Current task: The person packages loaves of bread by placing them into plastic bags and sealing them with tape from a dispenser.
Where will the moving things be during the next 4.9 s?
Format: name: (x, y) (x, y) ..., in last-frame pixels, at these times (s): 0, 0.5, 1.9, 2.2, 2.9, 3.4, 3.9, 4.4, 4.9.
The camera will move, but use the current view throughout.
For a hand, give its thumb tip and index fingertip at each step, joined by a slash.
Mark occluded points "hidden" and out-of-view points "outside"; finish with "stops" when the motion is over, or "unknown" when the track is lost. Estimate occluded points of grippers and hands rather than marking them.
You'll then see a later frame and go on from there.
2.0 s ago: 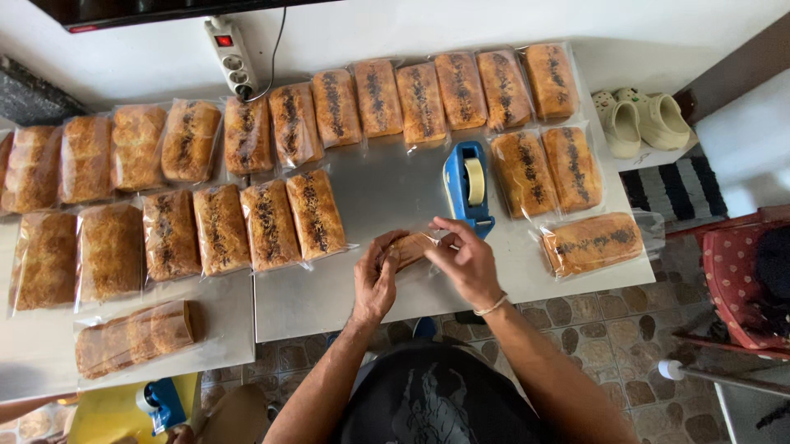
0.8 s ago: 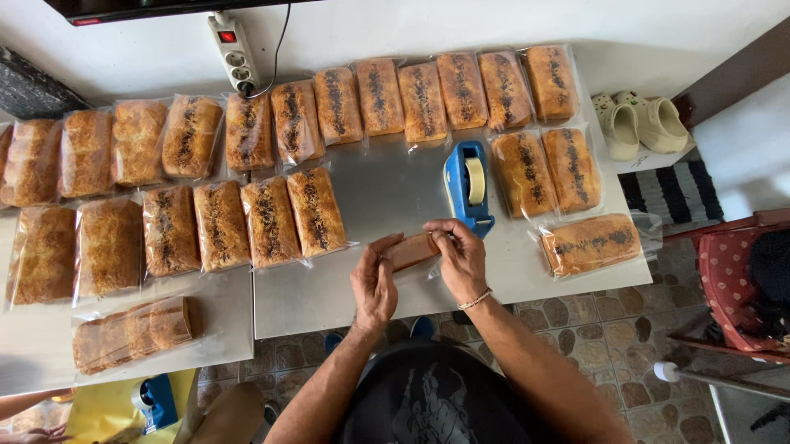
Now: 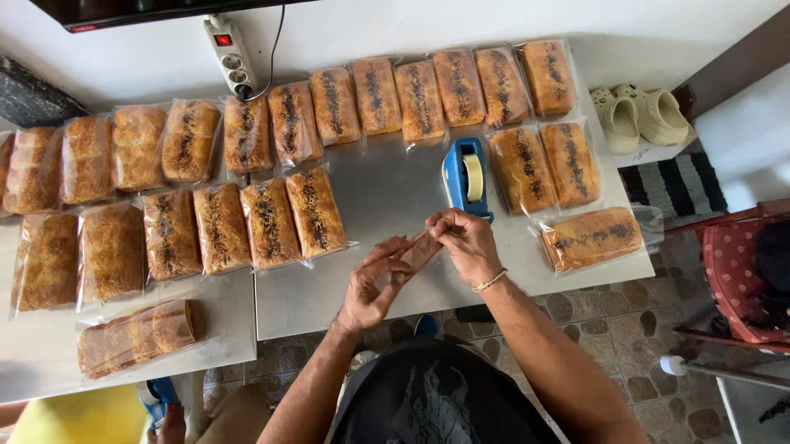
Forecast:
left hand: (403, 270)/(410, 270) (416, 255)/(420, 257) (426, 264)/(426, 239) (425, 256)/(415, 227) (436, 265)/(420, 228) (436, 263)/(416, 226) (439, 265)/(418, 226) (441, 269)/(417, 231) (446, 275)/(411, 227)
right hand: (430, 230)/(434, 232) (424, 230)/(430, 235) (410, 221)/(404, 202) (469, 196)/(468, 186) (483, 206)/(489, 208) (485, 236)/(486, 236) (448, 225)/(455, 232) (427, 236)/(438, 242) (449, 261)/(449, 246)

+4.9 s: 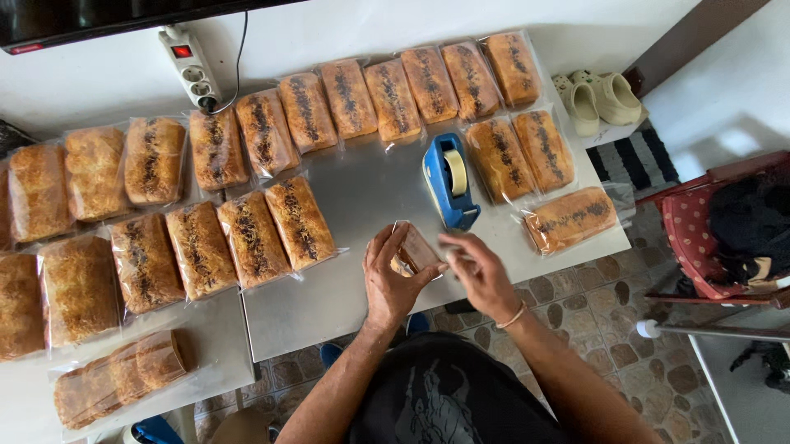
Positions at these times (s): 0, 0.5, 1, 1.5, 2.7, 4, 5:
right hand: (446, 256)/(444, 241) (435, 236)/(426, 232) (437, 241)/(429, 247) (433, 274)/(435, 261) (469, 222)/(471, 221) (401, 226)/(405, 217) (400, 224)/(398, 226)

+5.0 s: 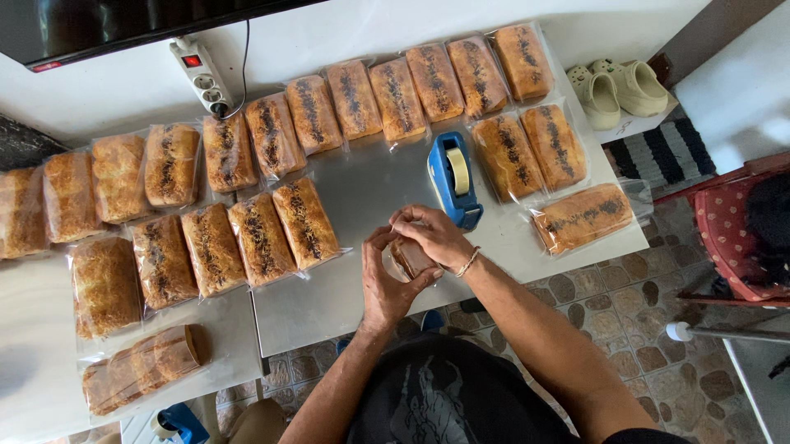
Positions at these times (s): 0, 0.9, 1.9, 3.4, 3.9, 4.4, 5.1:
bread loaf in clear plastic bag: (413, 254) (420, 257) (436, 272) stops
left hand: (441, 272)/(394, 234) (406, 261)/(395, 256) (432, 247)/(432, 240) stops
right hand: (395, 226)/(394, 227) (447, 254)/(441, 224) (473, 205)/(477, 196) (464, 219)/(466, 219) (436, 239)/(440, 237) (440, 235)/(441, 227) (433, 241)/(444, 239)

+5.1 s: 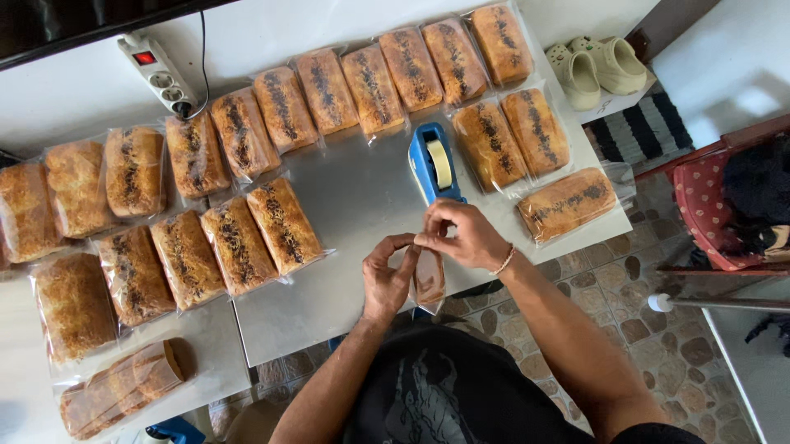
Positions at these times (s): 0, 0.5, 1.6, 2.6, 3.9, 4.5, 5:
bread loaf in clear plastic bag: (428, 275) (423, 273) (423, 253) (397, 243) (402, 233) (423, 225) (423, 223)
left hand: (419, 246)/(420, 240) (417, 244)/(413, 239) (421, 280)/(398, 227) (364, 238)/(364, 243) (367, 218)/(380, 208) (408, 202)/(409, 197) (411, 196)/(412, 197)
right hand: (417, 242)/(429, 239) (433, 293)/(419, 236) (434, 238)/(430, 247) (414, 249)/(405, 220) (393, 219)/(392, 200) (408, 193)/(404, 190) (408, 183)/(408, 181)

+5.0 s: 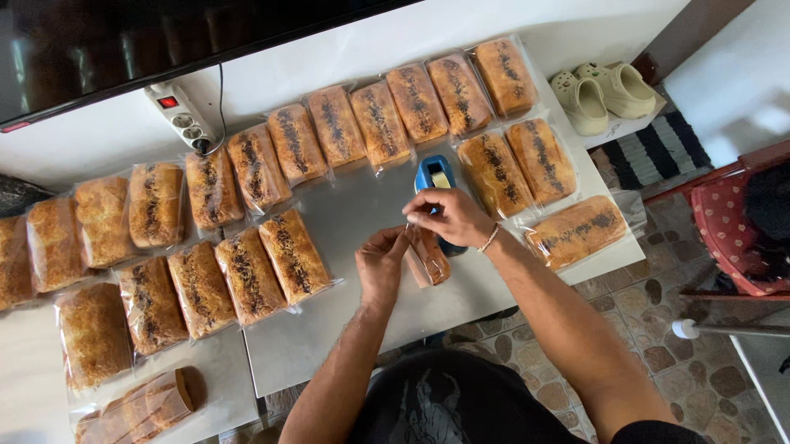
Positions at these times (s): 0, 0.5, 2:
right hand: (411, 216)/(410, 214) (457, 229)/(460, 229) (412, 229)/(416, 229)

